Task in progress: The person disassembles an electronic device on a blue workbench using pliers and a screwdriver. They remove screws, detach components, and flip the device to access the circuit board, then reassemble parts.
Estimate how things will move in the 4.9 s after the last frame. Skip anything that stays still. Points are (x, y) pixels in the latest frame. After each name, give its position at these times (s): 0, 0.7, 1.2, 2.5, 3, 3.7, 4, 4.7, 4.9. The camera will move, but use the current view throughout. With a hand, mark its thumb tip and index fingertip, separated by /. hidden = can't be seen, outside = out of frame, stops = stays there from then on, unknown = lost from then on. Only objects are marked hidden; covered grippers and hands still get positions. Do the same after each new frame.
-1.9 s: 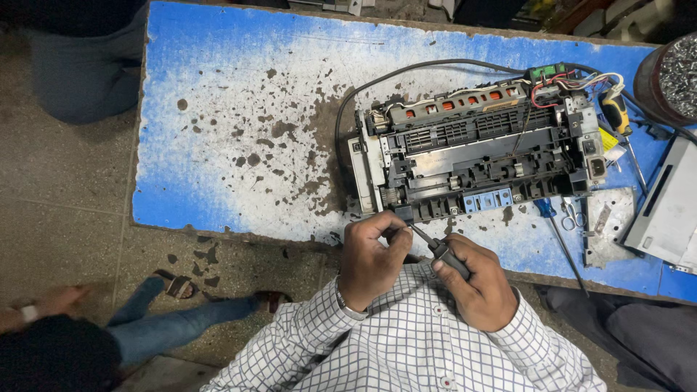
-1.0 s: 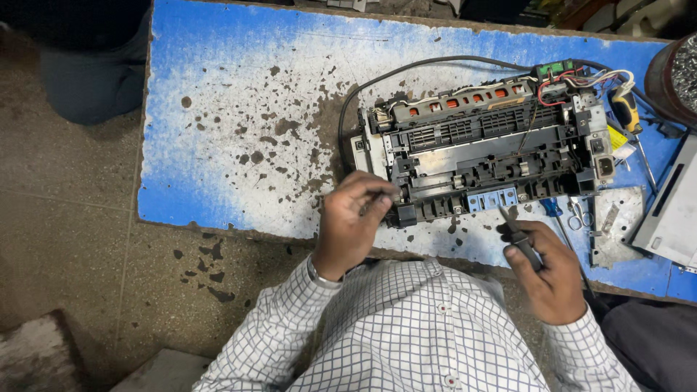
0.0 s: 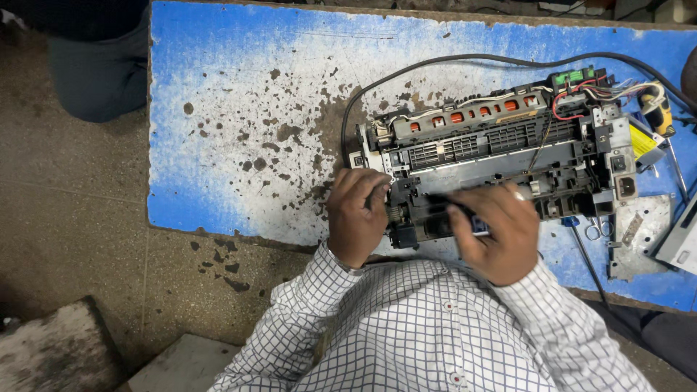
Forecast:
black-handled pliers: hidden hidden hidden hidden hidden hidden (515, 246) (511, 243) (533, 259)
left hand: (383, 183)/(385, 179) (372, 188)/(379, 171) (373, 187)/(380, 177) (373, 187)/(376, 170) (379, 179)/(378, 169) (380, 180)/(382, 167) (381, 188)/(382, 184) (394, 176)/(395, 169) (396, 177)/(395, 169)
right hand: (459, 210)/(461, 202) (401, 188)/(400, 175) (400, 185)/(404, 163) (400, 179)/(405, 163) (398, 180)/(406, 162) (430, 185)/(444, 165) (526, 252)/(541, 251) (511, 256)/(526, 244) (532, 268)/(539, 263)

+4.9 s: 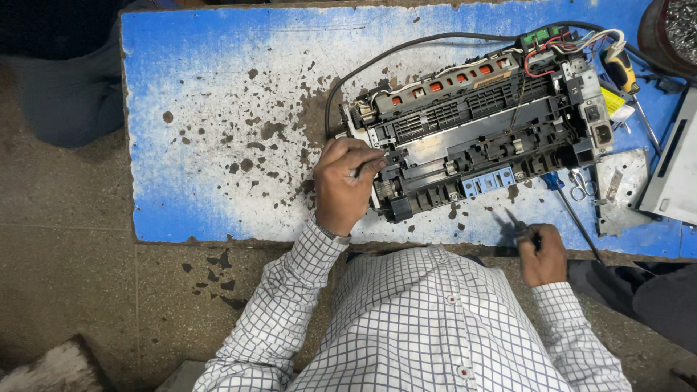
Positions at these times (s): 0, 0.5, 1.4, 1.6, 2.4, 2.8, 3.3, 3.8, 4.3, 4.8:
black-handled pliers: (525, 231) (520, 238) (446, 228) (445, 230) (440, 232) (438, 235) (437, 235) (445, 220) (560, 211) (522, 210)
left hand: (381, 162)/(379, 153) (388, 174)/(385, 168) (413, 202)/(408, 187) (412, 202)/(412, 202) (409, 210)/(425, 208) (415, 210)/(429, 216) (414, 213)/(431, 215) (391, 188)/(392, 185) (380, 167)/(378, 161) (379, 168)/(381, 152)
right hand: (525, 240)/(531, 234) (513, 249)/(510, 221) (432, 241)/(440, 212) (427, 242)/(439, 208) (414, 236)/(432, 229) (411, 235)/(421, 212) (409, 243)/(414, 237) (434, 231)/(414, 223) (550, 214)/(532, 203) (514, 214)/(536, 193)

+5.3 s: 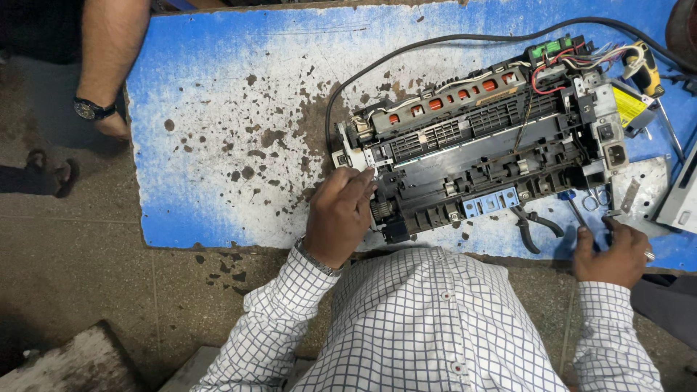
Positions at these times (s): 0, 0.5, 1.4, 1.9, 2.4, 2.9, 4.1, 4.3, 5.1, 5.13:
long blue-handled screwdriver: (579, 218) (579, 218) (579, 218) (572, 222) (688, 288) outside outside outside outside outside
left hand: (372, 188)/(373, 172) (376, 180)/(375, 179) (297, 187)/(296, 177) (288, 198)/(285, 190) (326, 226)/(321, 225) (556, 234)/(559, 223) (566, 178)/(554, 163) (554, 171)/(547, 170) (509, 286)/(510, 272) (494, 286)/(496, 272)
right hand: (588, 234)/(609, 233) (580, 244)/(597, 240) (583, 239)/(601, 233) (591, 239)/(597, 235) (671, 280)/(666, 282) outside outside outside (685, 292)/outside (667, 289)/(684, 287)

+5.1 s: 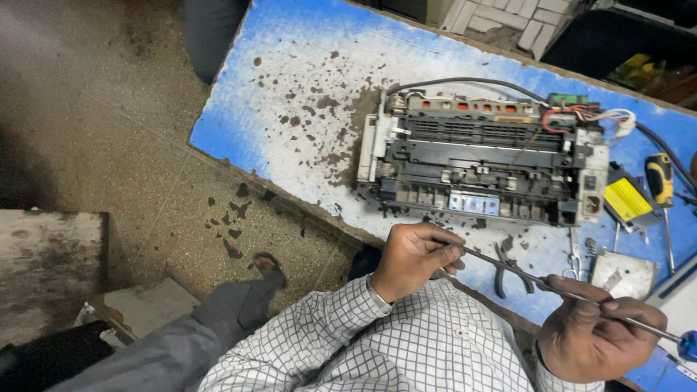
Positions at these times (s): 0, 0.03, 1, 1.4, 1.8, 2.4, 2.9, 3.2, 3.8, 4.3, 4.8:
long blue-handled screwdriver: (583, 299) (571, 293) (483, 256) (488, 259) (494, 250) (493, 227) (481, 197) (477, 184) (431, 134) (414, 114) (425, 127)
left hand: (456, 249)/(462, 242) (445, 244)/(451, 238) (374, 131)/(378, 114) (381, 126)/(387, 121) (375, 121)/(378, 116) (381, 127)/(380, 120) (385, 132)/(384, 124) (386, 130)/(384, 120) (382, 126)/(383, 118) (384, 121)/(383, 113) (390, 132)/(390, 122)
right hand: (589, 300)/(605, 311) (577, 292)/(593, 303) (485, 267)/(504, 274) (491, 260)/(500, 278) (494, 247)/(503, 262) (490, 220)/(501, 237) (475, 188)/(494, 198) (451, 164)/(466, 165) (405, 121)/(409, 108) (396, 110)/(382, 85) (410, 115)/(399, 106)

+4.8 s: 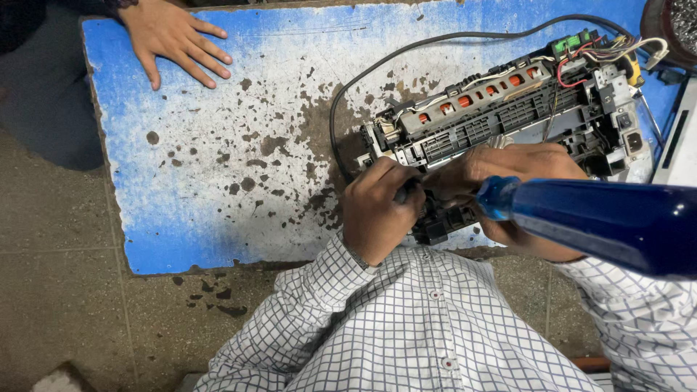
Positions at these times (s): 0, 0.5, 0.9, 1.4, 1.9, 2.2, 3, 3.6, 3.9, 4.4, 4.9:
long blue-handled screwdriver: (504, 198) (494, 208) (488, 206) (487, 203) (482, 215) (490, 220) (491, 244) (486, 222) (494, 228) (500, 219) (525, 256)
left hand: (419, 188)/(415, 178) (422, 182)/(416, 171) (417, 183)/(426, 172) (421, 191)/(409, 182) (425, 225)/(419, 192) (424, 224)/(423, 196) (425, 217)/(421, 190) stops
right hand: (476, 190)/(462, 188) (461, 200)/(462, 198) (470, 204)/(461, 193) (520, 238)/(462, 154) (554, 231)/(509, 188) (528, 279)/(540, 202) (516, 309)/(543, 229) (531, 272)/(579, 220) (530, 264)/(584, 209) (549, 242)/(548, 164) (560, 312)/(548, 257)

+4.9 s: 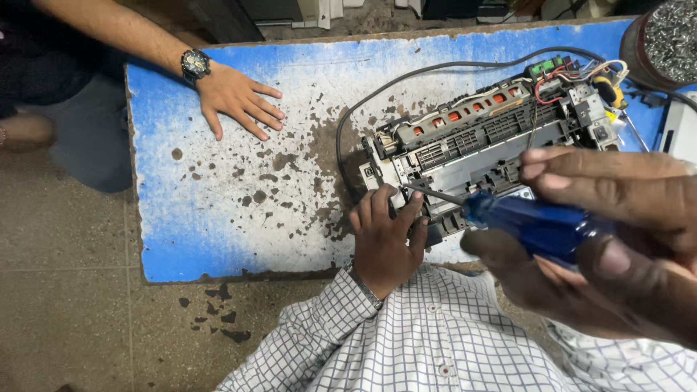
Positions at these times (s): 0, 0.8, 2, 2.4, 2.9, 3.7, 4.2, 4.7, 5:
long blue-handled screwdriver: (487, 209) (461, 183) (413, 199) (414, 187) (412, 189) (512, 191) (467, 242) (443, 188) (461, 176)
left hand: (424, 221)/(420, 193) (424, 220)/(419, 191) (423, 224)/(420, 194) (425, 221)/(421, 192) (426, 220)/(423, 191) (400, 181)/(397, 174) (396, 177)/(395, 173) (416, 173)/(424, 169) (415, 174)/(427, 167)
right hand: (520, 256)/(504, 206) (626, 177)/(548, 117) (541, 262)/(461, 247) (527, 220)/(475, 206) (500, 280)/(475, 265) outside/(616, 166) (633, 258)/(533, 214) (605, 183)/(512, 181) (604, 144)/(523, 141)

